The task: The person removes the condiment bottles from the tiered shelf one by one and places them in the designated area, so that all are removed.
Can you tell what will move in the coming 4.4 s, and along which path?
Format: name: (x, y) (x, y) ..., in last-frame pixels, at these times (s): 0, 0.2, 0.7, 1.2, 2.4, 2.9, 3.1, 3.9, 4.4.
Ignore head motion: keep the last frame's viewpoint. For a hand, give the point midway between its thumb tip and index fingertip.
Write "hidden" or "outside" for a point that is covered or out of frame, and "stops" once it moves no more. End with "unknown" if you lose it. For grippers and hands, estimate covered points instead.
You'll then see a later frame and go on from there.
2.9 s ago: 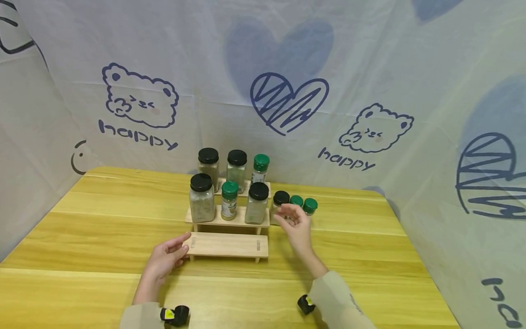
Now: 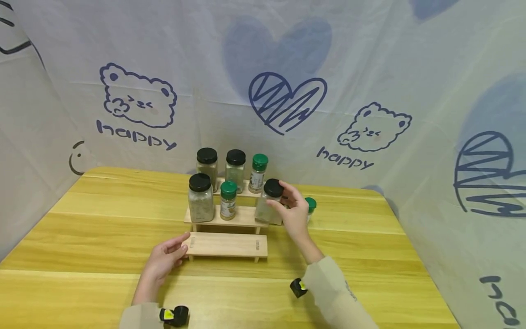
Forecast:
small square spice jar with black lid: (269, 202) (273, 203) (281, 205) (284, 208) (279, 223) stops
right hand: (271, 190) (276, 191) (283, 193) (286, 199) (278, 214) (279, 213) (279, 212) (280, 212) (284, 215)

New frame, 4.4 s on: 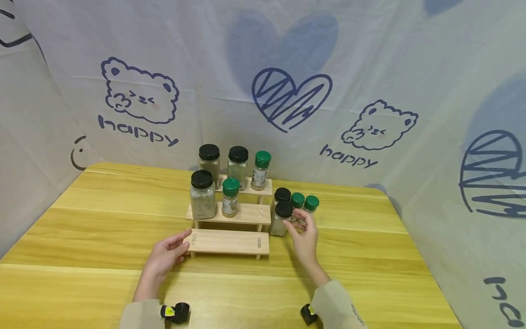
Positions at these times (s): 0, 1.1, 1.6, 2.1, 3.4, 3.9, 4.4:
right hand: (286, 213) (277, 223) (268, 219) (256, 212) (234, 200) stops

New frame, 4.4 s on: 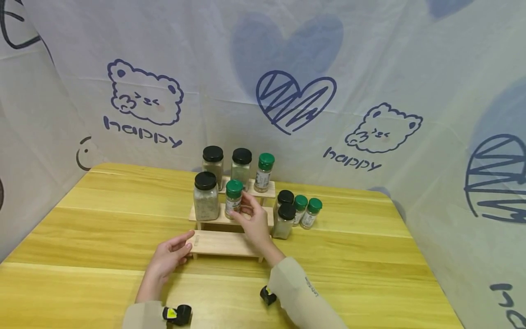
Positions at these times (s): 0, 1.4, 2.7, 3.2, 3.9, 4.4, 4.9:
round spice bottle with green lid: (233, 199) (245, 204) (273, 219) (283, 226) (299, 229) stops
right hand: (235, 199) (241, 203) (266, 218) (276, 224) (291, 225) (296, 224) (295, 223)

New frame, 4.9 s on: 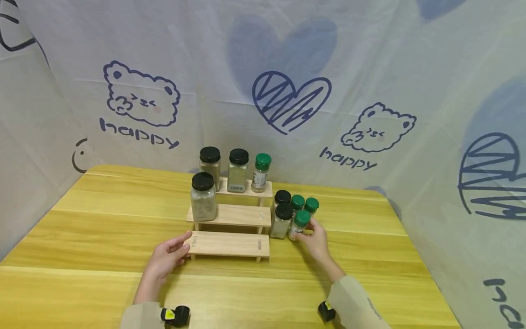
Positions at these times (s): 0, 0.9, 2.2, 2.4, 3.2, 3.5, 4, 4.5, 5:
right hand: (293, 222) (291, 222) (298, 225) (296, 225) (286, 222) (279, 219) (266, 217) (255, 215) (242, 212)

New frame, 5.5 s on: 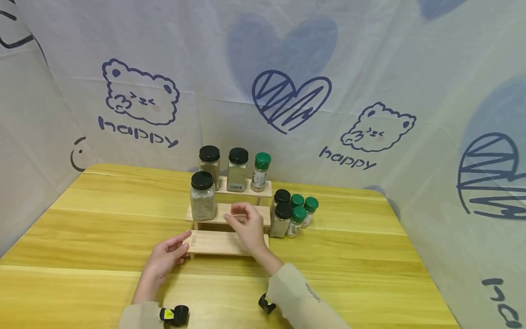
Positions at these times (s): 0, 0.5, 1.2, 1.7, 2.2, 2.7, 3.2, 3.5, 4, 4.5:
large square spice jar with black lid: (203, 196) (203, 196) (203, 196) (203, 197) (201, 198) (200, 202) (201, 203) (203, 205) (210, 205) (225, 207)
right hand: (228, 209) (220, 205) (212, 196) (209, 194) (205, 196) (203, 198) (203, 199) (205, 200) (212, 200) (227, 201)

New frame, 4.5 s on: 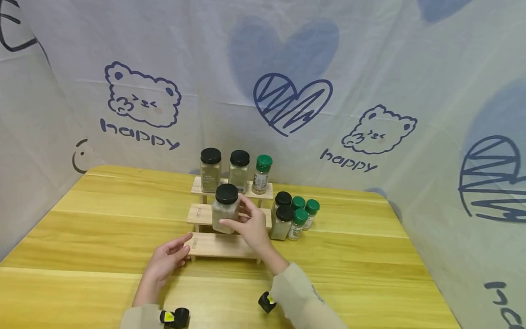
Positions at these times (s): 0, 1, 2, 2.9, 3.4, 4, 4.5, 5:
large square spice jar with black lid: (226, 209) (253, 228) (283, 240) (311, 243) (320, 233) (315, 230) stops
right hand: (229, 203) (255, 222) (281, 235) (308, 237) (317, 229) (313, 225) stops

